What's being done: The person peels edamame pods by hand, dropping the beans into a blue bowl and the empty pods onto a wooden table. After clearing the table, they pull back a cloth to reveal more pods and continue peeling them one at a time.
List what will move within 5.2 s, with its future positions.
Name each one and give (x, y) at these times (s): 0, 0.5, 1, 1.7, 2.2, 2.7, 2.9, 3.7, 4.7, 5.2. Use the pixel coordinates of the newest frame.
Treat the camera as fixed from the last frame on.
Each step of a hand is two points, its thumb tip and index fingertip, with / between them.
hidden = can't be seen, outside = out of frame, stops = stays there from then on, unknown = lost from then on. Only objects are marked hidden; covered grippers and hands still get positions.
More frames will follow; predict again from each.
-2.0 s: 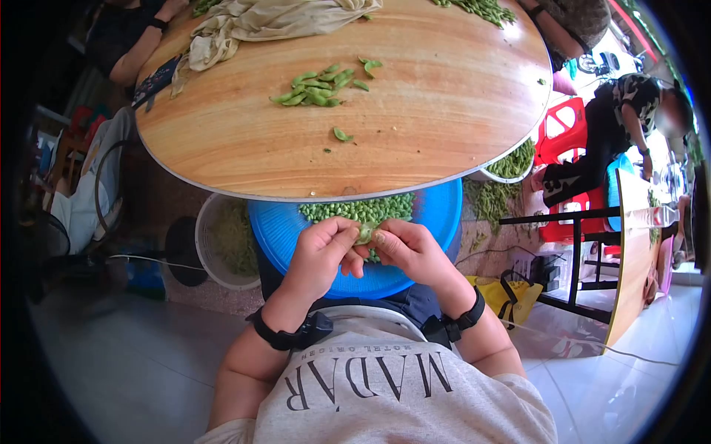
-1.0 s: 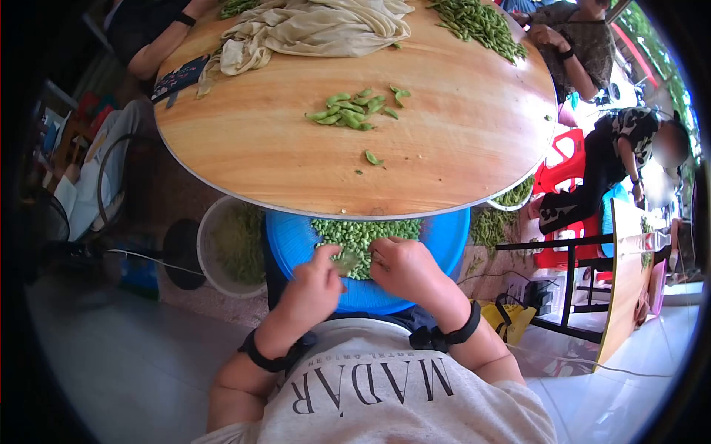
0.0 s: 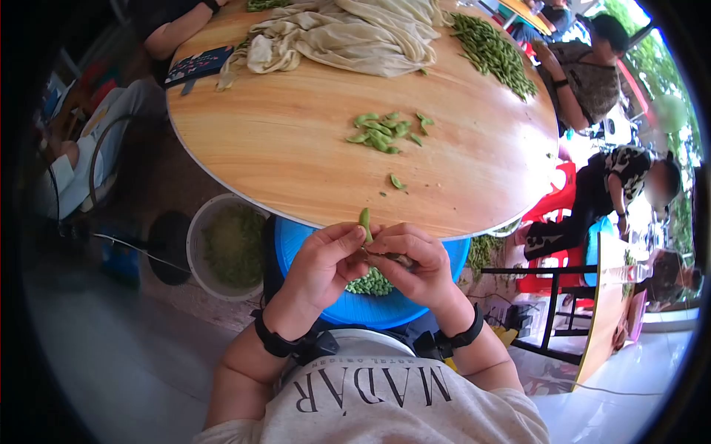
green edamame pod: (366, 225) (403, 259) (411, 267) (397, 265) (394, 285) (383, 286) (312, 264) hidden hidden hidden
green edamame pod: hidden hidden hidden hidden (361, 138) (361, 138) (361, 138) (365, 211) (403, 262) (396, 269)
left hand: (354, 225)/(370, 224) (400, 272)/(397, 259) (411, 277)/(408, 267) (391, 273)/(398, 268) (386, 291)/(397, 267) (372, 288)/(378, 270) (297, 266)/(303, 254) (368, 217)/(373, 196) (410, 275)/(412, 257) (396, 259)/(397, 276)
right hand: (377, 258)/(374, 247) (427, 252)/(403, 272) (424, 260)/(413, 277) (414, 272)/(409, 278) (399, 293)/(398, 279) (397, 283)/(395, 279) (417, 266)/(415, 261) (389, 210)/(386, 214) (424, 259)/(411, 275) (411, 279)/(406, 281)

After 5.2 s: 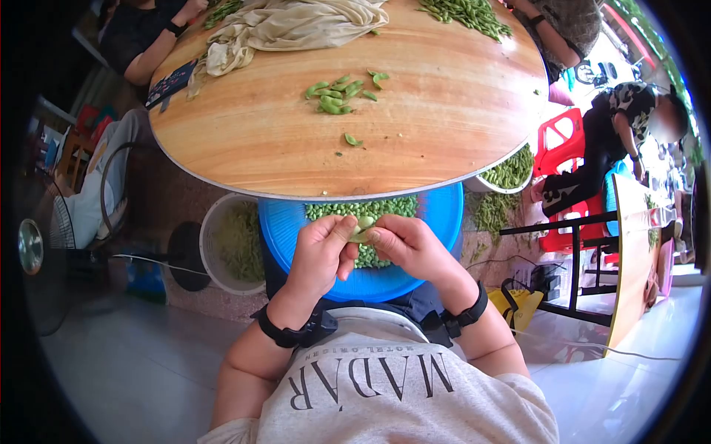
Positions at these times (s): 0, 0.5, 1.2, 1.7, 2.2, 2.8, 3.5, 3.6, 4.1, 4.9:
green edamame pod: (362, 229) (360, 253) hidden hidden hidden hidden hidden hidden hidden hidden
green edamame pod: hidden hidden hidden hidden (332, 173) (352, 218) (373, 232) (375, 236) (367, 244) (354, 228)
left hand: (350, 215)/(357, 235) (360, 230)/(360, 248) (262, 221)/(259, 213) (308, 89)/(302, 85) (335, 190)/(330, 175) (351, 229)/(351, 210) (372, 235)/(372, 229) (375, 237)/(375, 231) (360, 229)/(368, 236) (354, 232)/(354, 228)
right hand: (371, 235)/(370, 239) (362, 260)/(367, 237) (374, 246)/(378, 232) (378, 246)/(381, 237) (384, 177)/(363, 206) (365, 200)/(357, 225) (374, 230)/(385, 237) (377, 234)/(390, 242) (379, 242)/(376, 247) (371, 236)/(374, 227)

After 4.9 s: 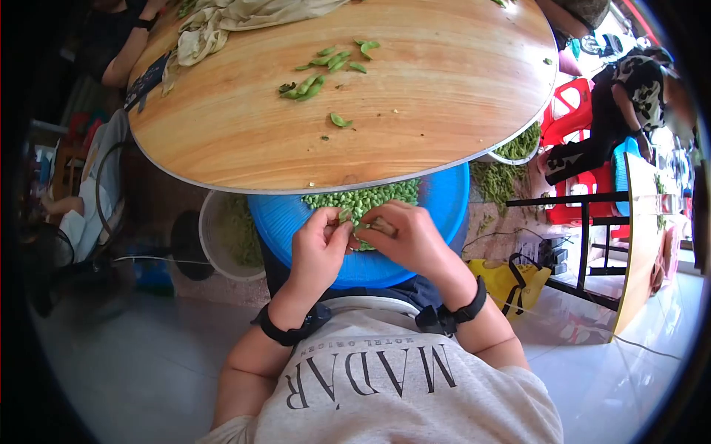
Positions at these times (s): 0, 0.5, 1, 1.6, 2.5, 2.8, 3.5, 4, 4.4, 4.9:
green edamame pod: (348, 220) (343, 220) (339, 244) hidden hidden hidden hidden hidden hidden hidden
green edamame pod: hidden hidden hidden (342, 241) (347, 231) (355, 233) (354, 237) (359, 236) (356, 236) (351, 228)
left hand: (348, 223)/(348, 218) (347, 229)/(345, 219) (321, 239)/(329, 227) (334, 255)/(334, 244) (340, 249)/(335, 233) (349, 250)/(345, 237) (352, 234)/(347, 234) (355, 242)/(356, 251) (344, 237)/(351, 248) (338, 233)/(343, 239)
right hand: (367, 229)/(370, 218) (360, 226)/(358, 226) (361, 246)/(362, 241) (369, 225)/(354, 252) (365, 213)/(358, 246) (370, 219)/(363, 248) (364, 230)/(363, 248) (361, 242)/(367, 254) (365, 248)/(369, 248) (373, 228)/(377, 213)

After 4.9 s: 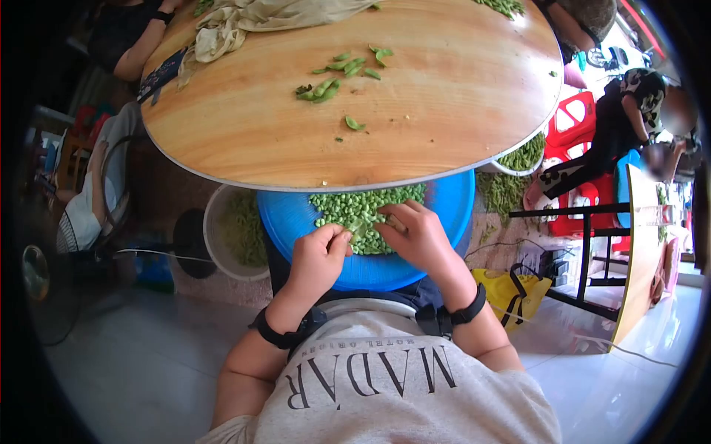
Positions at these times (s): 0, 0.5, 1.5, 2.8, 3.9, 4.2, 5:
green edamame pod: (360, 229) (271, 237) hidden hidden hidden hidden hidden
green edamame pod: hidden hidden (336, 178) (370, 235) (362, 245) (338, 237) hidden
left hand: (348, 233)/(352, 239) (270, 245)/(269, 232) (333, 199)/(328, 184) (371, 246)/(366, 235) (361, 243)/(360, 245) (329, 235)/(334, 232) (335, 253)/(336, 242)
right hand: (381, 229)/(386, 215) (385, 245)/(381, 235) (364, 165)/(368, 164) (375, 222)/(372, 246) (367, 249)/(367, 238) (378, 232)/(373, 221) (346, 226)/(350, 260)

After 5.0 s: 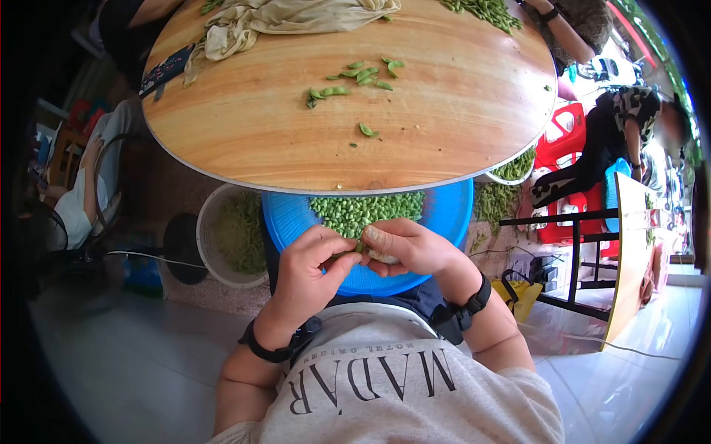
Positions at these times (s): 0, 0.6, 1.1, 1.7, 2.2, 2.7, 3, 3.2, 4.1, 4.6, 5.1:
green edamame pod: (334, 91) (334, 91) (334, 91) (334, 91) (334, 91) (334, 91) (334, 91) (334, 91) (334, 91) (325, 128) (364, 215)
left hand: (351, 255)/(353, 244) (359, 253)/(361, 243) (364, 253)/(364, 245) (367, 252)/(366, 245) (366, 256)/(366, 248) (369, 258)/(368, 251) (369, 252)/(366, 246) (362, 241)/(361, 239) (242, 234)/(242, 227) (302, 194)/(310, 181) (366, 231)/(359, 213)
right hand: (367, 227)/(366, 261) (368, 232)/(364, 256) (370, 234)/(372, 259) (371, 236)/(376, 259) (373, 236)/(377, 261) (375, 240)/(378, 263) (376, 238)/(377, 259) (374, 227)/(374, 250) (393, 162)/(397, 155) (336, 136)/(341, 139) (383, 191)/(370, 224)

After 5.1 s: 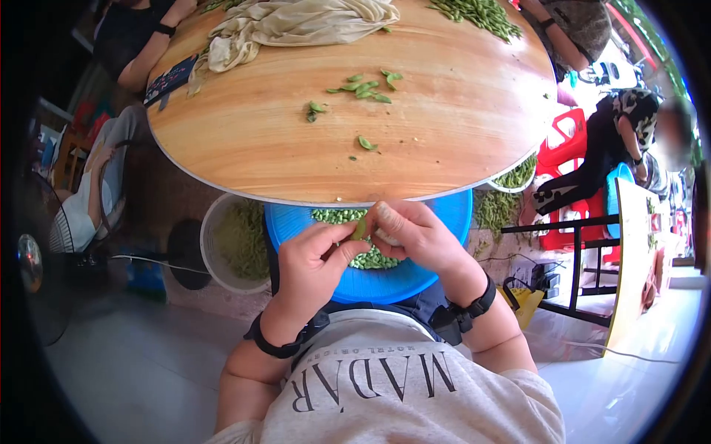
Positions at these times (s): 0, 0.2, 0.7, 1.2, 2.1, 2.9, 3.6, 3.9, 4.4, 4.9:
green edamame pod: (361, 228) (369, 240) (378, 236) (369, 241) (329, 246) hidden hidden hidden hidden hidden
small green edamame pod: (318, 108) (318, 108) (318, 108) (318, 108) (318, 108) (313, 102) (415, 133) (454, 162) (337, 240) (367, 243)
dark blemished edamame pod: (311, 115) (311, 115) (311, 115) (311, 115) (311, 115) (311, 115) (392, 120) (386, 110) stops
left hand: (363, 242)/(357, 226) (370, 253)/(365, 235) (371, 239)/(378, 242) (360, 244)/(371, 241) (317, 244)/(323, 235) (292, 138)/(285, 109) (394, 166)/(393, 128) (243, 170)/(240, 145) (328, 255)/(334, 240) (371, 254)/(366, 243)
right hand: (379, 205)/(367, 236) (380, 222)/(372, 248) (381, 234)/(382, 248) (387, 237)/(389, 234) (392, 243)/(381, 233) (318, 101)/(324, 97) (428, 142)/(430, 137) (465, 171)/(464, 168) (361, 251)/(355, 240) (383, 227)/(375, 256)

